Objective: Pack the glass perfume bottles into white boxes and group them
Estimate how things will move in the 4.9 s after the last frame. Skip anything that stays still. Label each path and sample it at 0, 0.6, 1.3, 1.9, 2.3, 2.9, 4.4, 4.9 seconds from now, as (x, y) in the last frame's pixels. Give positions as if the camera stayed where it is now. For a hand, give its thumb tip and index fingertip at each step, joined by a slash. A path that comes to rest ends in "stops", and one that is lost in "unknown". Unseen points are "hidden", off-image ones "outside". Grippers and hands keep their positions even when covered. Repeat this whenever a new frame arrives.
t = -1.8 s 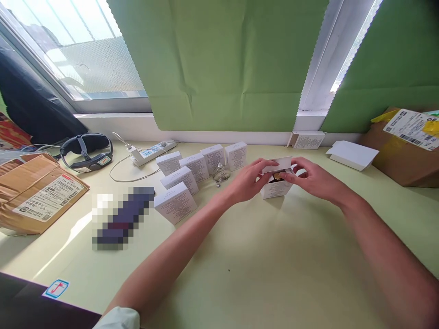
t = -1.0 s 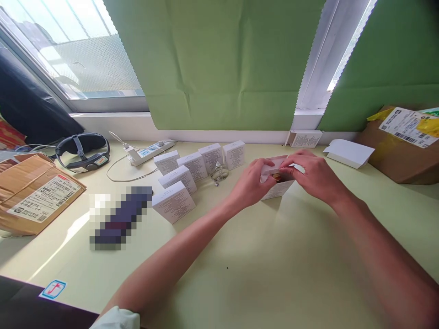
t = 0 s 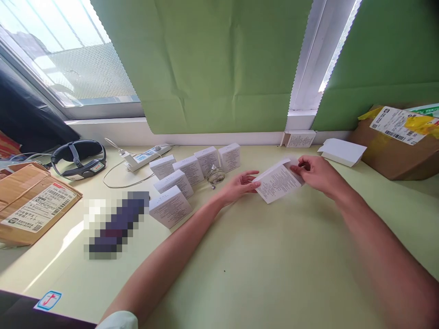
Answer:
white printed perfume box with red flower picture: (277, 182) (274, 185) (280, 186) (277, 188) (273, 188) (273, 178) (277, 193) (276, 191)
plain white cardboard box insert: (296, 172) (297, 182) (307, 180) (301, 180) (300, 178) (300, 166) (280, 195) (279, 193)
left hand: (261, 183)/(262, 173) (258, 178)/(259, 178) (270, 203)/(267, 174) (262, 198)/(268, 183) (254, 186)/(257, 178) (270, 199)/(260, 171) (268, 209)/(279, 172) (268, 206)/(279, 169)
right hand: (289, 168)/(291, 172) (286, 182)/(292, 184) (307, 179)/(312, 179) (300, 173)/(299, 179) (304, 173)/(303, 176) (300, 166)/(297, 165) (279, 201)/(271, 197) (280, 200)/(277, 196)

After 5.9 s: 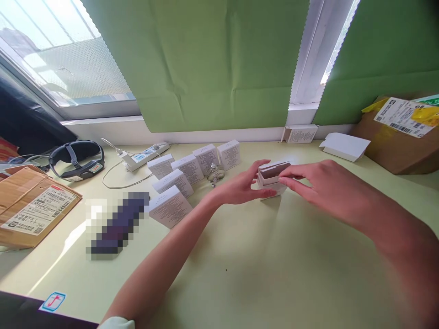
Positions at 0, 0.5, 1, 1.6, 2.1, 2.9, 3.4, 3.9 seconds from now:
white printed perfume box with red flower picture: (273, 181) (271, 176) (264, 173) (252, 178) (254, 185) (255, 208) (255, 199) (262, 193)
plain white cardboard box insert: (274, 170) (279, 166) (287, 168) (301, 168) (321, 163) (282, 175) (290, 165) (308, 147)
round glass perfume bottle with gold cap: hidden hidden hidden (278, 168) (288, 171) stops
right hand: (281, 180)/(284, 189) (291, 179)/(282, 176) (283, 171)/(288, 175) (319, 168)/(322, 170) (339, 158)/(342, 158) (291, 159)/(289, 158) (298, 159)/(291, 151) (322, 140)/(316, 133)

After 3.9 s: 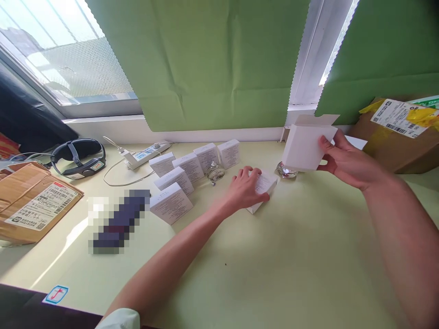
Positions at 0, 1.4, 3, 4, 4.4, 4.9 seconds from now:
white printed perfume box with red flower picture: (261, 190) (279, 203) (277, 183) stops
plain white cardboard box insert: (307, 145) (292, 161) hidden (297, 148) (289, 153) (293, 154)
left hand: (269, 195)/(264, 174) (281, 187)/(277, 167) (270, 182)/(270, 176) (270, 185)/(265, 165) stops
right hand: (320, 138)/(314, 131) (306, 152)/(294, 139) unknown

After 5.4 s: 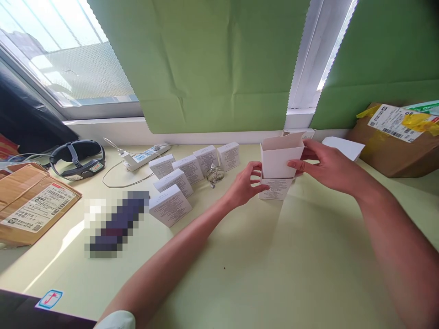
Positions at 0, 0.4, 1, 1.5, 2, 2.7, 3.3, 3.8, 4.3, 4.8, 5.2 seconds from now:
white printed perfume box with red flower picture: (275, 188) (274, 189) (275, 188) (276, 189) (277, 190) (273, 183) (268, 180) (266, 183) (261, 187) stops
plain white cardboard box insert: (281, 157) (278, 164) (278, 172) (277, 174) (277, 178) (274, 171) (269, 181) (270, 178) (266, 178) hidden hidden
left hand: (269, 188)/(264, 170) (270, 178)/(266, 168) (271, 174)/(269, 168) (272, 176)/(270, 171) (269, 182)/(273, 173) (264, 174)/(268, 163) (263, 188)/(262, 174) (263, 178)/(267, 175) (257, 173)/(258, 180) (266, 185)/(272, 186) (267, 182)/(272, 184)
right hand: (291, 161)/(284, 148) (284, 170)/(284, 163) (289, 162)/(290, 168) (285, 171)/(290, 178) (288, 176)/(290, 182) (280, 178)/(277, 173) (272, 188)/(261, 179) (272, 184)/(262, 178) (269, 190)/(258, 180) (263, 194)/(260, 191) (262, 196)/(262, 192)

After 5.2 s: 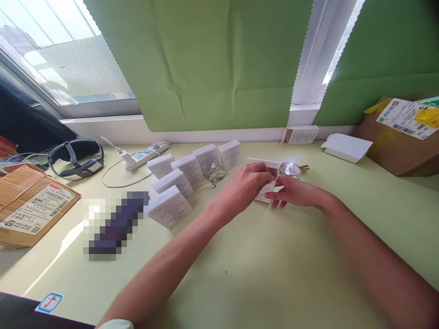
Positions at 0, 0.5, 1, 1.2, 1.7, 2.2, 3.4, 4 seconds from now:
white printed perfume box with red flower picture: (268, 187) (263, 186) (261, 184) (261, 185) (262, 186) (265, 184) (265, 179) (265, 179)
left hand: (270, 182)/(276, 185) (264, 177)/(271, 179) (254, 171)/(261, 177) (255, 172)/(264, 179) (256, 178)/(265, 184) (268, 180)/(273, 179) (262, 184)/(272, 187) (258, 187)/(269, 189)
right hand: (265, 197)/(264, 192) (267, 193)/(262, 187) (268, 192)/(260, 183) (267, 192)/(261, 186) (268, 190)/(260, 183) (266, 188)/(262, 183) (270, 192)/(263, 180) (268, 197)/(267, 192)

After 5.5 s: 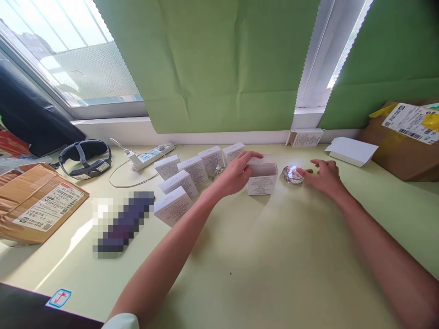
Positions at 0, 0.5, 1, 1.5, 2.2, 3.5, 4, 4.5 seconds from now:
white printed perfume box with red flower picture: (262, 181) (259, 173) (259, 184) (267, 189) (268, 195) (270, 219) (275, 189) (272, 194)
left hand: (245, 167)/(262, 160) (243, 165)/(248, 157) (252, 176)/(259, 170) unknown
right hand: (297, 167)/(308, 162) (282, 200)/(269, 159) (275, 203)/(261, 172) (278, 173)/(277, 169) (282, 167)/(276, 173) (287, 187)/(297, 191) (288, 172)/(285, 170) (284, 184)/(276, 172)

